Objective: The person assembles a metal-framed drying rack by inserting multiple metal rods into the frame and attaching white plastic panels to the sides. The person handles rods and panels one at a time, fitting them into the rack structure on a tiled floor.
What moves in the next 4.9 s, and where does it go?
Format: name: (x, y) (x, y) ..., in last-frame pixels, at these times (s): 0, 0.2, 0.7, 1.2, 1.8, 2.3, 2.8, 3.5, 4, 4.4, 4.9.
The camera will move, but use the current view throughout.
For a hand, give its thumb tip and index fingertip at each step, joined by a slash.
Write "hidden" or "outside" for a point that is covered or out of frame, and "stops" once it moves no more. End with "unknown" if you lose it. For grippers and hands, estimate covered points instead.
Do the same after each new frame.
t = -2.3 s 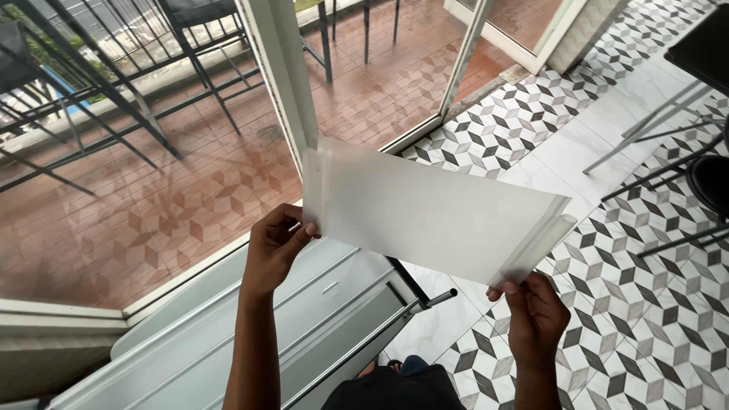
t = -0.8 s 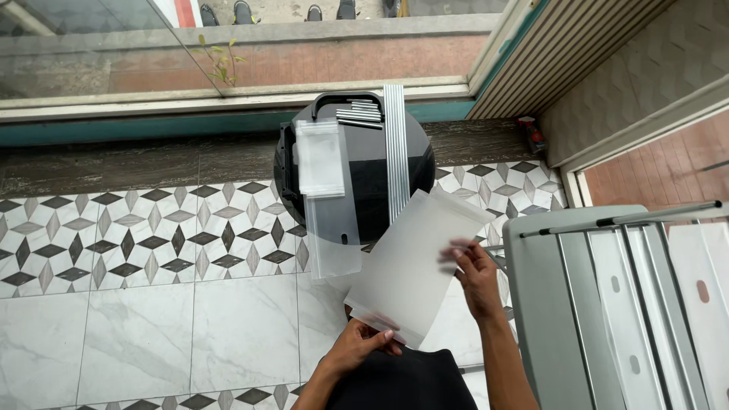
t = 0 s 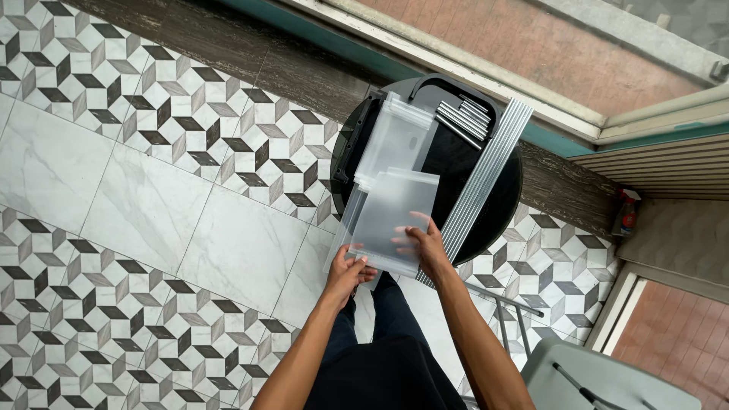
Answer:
translucent white plastic panel: (394, 221) (391, 185) (382, 159) (380, 156) (411, 150) stops
left hand: (365, 258)/(361, 246) (362, 222)/(359, 213) (357, 204)/(352, 198) (354, 204)/(347, 202) (360, 234)/(361, 228) (407, 299)/(413, 299) (391, 314)/(397, 318) outside outside outside outside
right hand: (410, 229)/(411, 214) (413, 191)/(415, 179) (405, 173)/(406, 167) (406, 173)/(409, 167) (424, 214)/(421, 209) (467, 291)/(465, 283) (475, 407)/(473, 398) outside outside outside outside

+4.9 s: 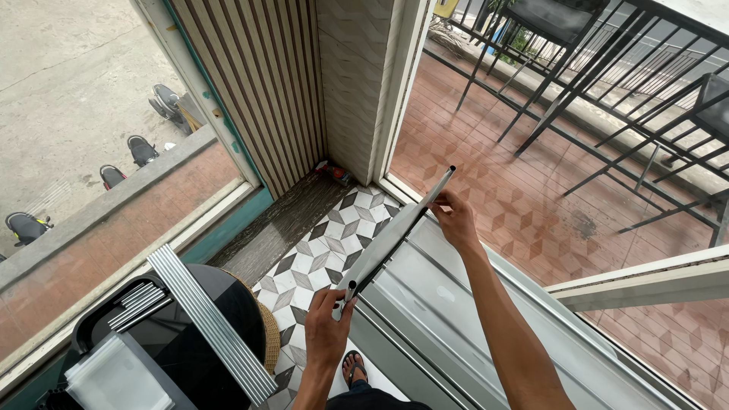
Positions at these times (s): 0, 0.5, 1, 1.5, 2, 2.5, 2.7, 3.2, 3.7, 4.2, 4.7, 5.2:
translucent white plastic panel: (394, 235) (396, 237) (397, 234) (400, 236) (400, 238) (401, 238) (399, 241) (405, 236) (413, 229) (412, 221) (412, 218) (414, 213)
left hand: (355, 301)/(347, 295) (353, 300)/(346, 294) (352, 300)/(347, 292) (356, 299)/(350, 290) (355, 302)/(350, 294) (356, 301)/(350, 293) (354, 303)/(349, 295) (356, 302)/(348, 293) (361, 299)/(353, 290) (358, 292)/(351, 284) (360, 292)/(352, 282) (360, 287)/(352, 277)
right hand: (430, 206)/(431, 197) (431, 209)/(431, 198) (432, 207)/(432, 196) (439, 205)/(438, 198) (439, 204)/(436, 196) (446, 201)/(442, 190) (445, 201)/(440, 190) (449, 198)/(445, 186) (455, 192)/(453, 177) (451, 185)/(448, 174) (453, 184)/(453, 165) (454, 179)/(453, 165)

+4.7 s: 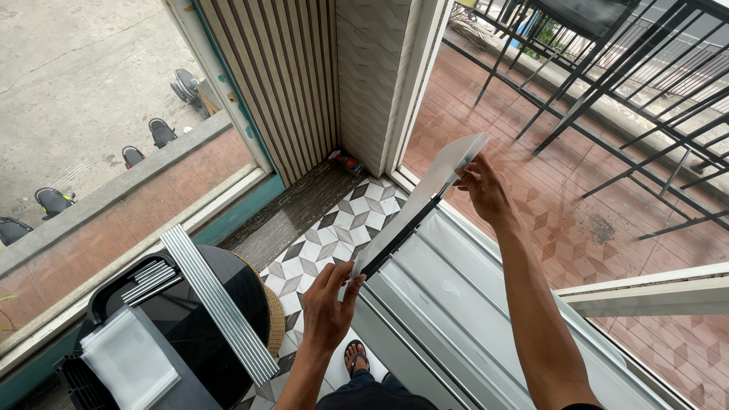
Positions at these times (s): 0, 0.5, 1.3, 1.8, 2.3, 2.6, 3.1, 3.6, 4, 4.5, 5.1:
translucent white plastic panel: (416, 203) (418, 196) (421, 184) (433, 165) (350, 260) (305, 385) outside outside outside (170, 371) (172, 361)
left hand: (364, 277)/(355, 267) (364, 272)/(356, 262) (365, 268)/(357, 264) (357, 255)/(348, 251) (336, 366)/(325, 348) outside outside outside outside outside outside
right hand: (459, 172)/(460, 153) (460, 167)/(460, 153) (471, 146)/(472, 135) (490, 126)/(491, 115) (445, 202)/(434, 178) (348, 327)/(321, 313) outside outside (207, 393)/(204, 383) (190, 353)/(189, 351) (195, 346)/(196, 338)

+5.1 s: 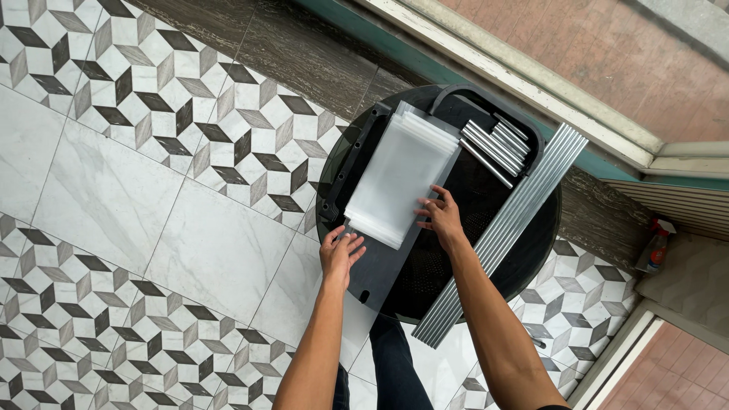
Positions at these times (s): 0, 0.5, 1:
translucent white plastic panel: (401, 182) (416, 179) (416, 179)
left hand: (346, 235)/(343, 227) (323, 348)/(327, 337) outside/(357, 408)
right hand: (428, 203)/(433, 187) (433, 294)/(433, 274) outside

